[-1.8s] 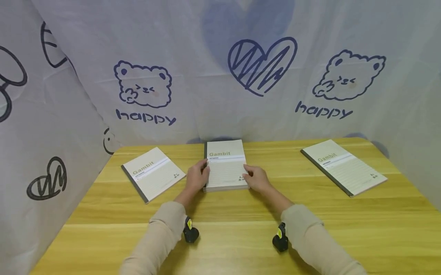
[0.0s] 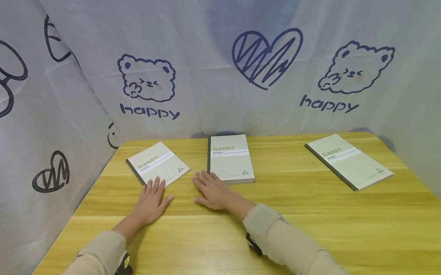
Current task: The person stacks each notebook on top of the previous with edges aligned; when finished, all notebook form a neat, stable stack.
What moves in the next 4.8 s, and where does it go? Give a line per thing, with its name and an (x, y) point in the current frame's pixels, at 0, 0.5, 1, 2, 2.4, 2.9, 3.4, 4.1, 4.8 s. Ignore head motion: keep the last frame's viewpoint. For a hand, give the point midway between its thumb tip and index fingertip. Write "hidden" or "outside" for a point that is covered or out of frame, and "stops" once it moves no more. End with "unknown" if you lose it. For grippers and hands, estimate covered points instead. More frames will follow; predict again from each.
white Gambit notebook: (158, 166) (158, 165) (159, 167) (167, 181) (173, 186) (173, 188) (174, 188) (174, 188) (175, 183)
left hand: (169, 185) (169, 187) (168, 191) (168, 205) (173, 210) (170, 209) (157, 196) (160, 197) (160, 189)

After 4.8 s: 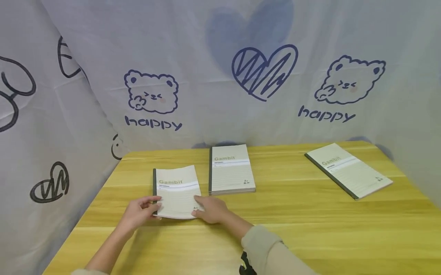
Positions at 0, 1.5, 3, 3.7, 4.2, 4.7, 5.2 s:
white Gambit notebook: (177, 192) (185, 183) (228, 170) (231, 168) stops
left hand: (161, 198) (164, 193) (208, 175) stops
right hand: (193, 201) (208, 187) (245, 176) stops

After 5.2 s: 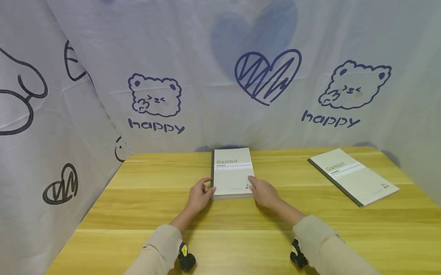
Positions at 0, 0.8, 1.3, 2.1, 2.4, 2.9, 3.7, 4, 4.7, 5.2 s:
white Gambit notebook: (352, 176) (352, 176) (352, 176) (352, 176) (351, 176) (346, 175) (331, 175) (322, 178) (307, 183) (303, 189)
left hand: (213, 180) (223, 169) (262, 179) (297, 192) (303, 194) (313, 199) (317, 198) (312, 199) (297, 207) (297, 214)
right hand: (246, 179) (286, 167) (327, 176) (365, 191) (366, 192) (353, 193) (325, 195) (315, 199) (308, 205) (310, 209)

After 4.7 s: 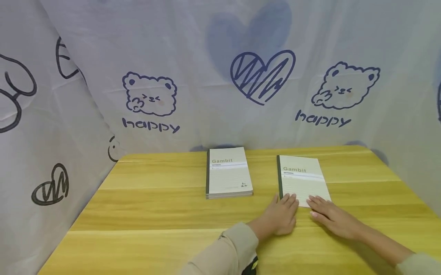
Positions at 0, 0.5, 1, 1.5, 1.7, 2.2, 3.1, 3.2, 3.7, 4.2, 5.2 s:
white Gambit notebook: (302, 180) (298, 186) (294, 188) (294, 189) (294, 188) (293, 189) (294, 188) (294, 188) (295, 186) (289, 182) (244, 173)
right hand: (303, 203) (305, 207) (302, 209) (311, 187) (309, 188) (303, 193) (301, 194) (302, 194) (307, 191) (304, 190) (257, 178)

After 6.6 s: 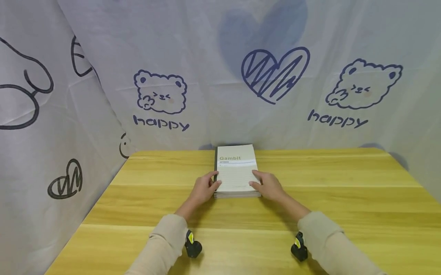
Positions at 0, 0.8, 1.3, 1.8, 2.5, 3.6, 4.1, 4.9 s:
white Gambit notebook: (236, 168) (237, 169) (236, 169) (236, 169) (238, 170) (250, 179) (260, 185) (265, 192)
stack of white notebooks: (236, 173) (237, 172) (237, 172) (236, 172) (239, 173) (251, 182) (260, 188) (266, 195)
left hand: (219, 175) (220, 175) (217, 173) (220, 175) (221, 177) (233, 188) (241, 193) (248, 201)
right hand: (248, 174) (249, 175) (252, 174) (252, 174) (254, 178) (267, 188) (277, 194) (285, 200)

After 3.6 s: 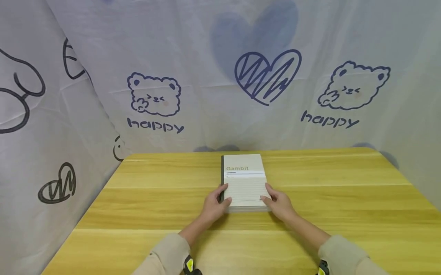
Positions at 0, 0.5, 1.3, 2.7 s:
white Gambit notebook: (245, 180) (254, 185) (260, 192) (263, 195)
stack of white notebooks: (245, 183) (254, 189) (260, 196) (264, 199)
left hand: (228, 189) (236, 193) (243, 202) (224, 170)
right hand: (261, 188) (271, 194) (279, 200) (300, 166)

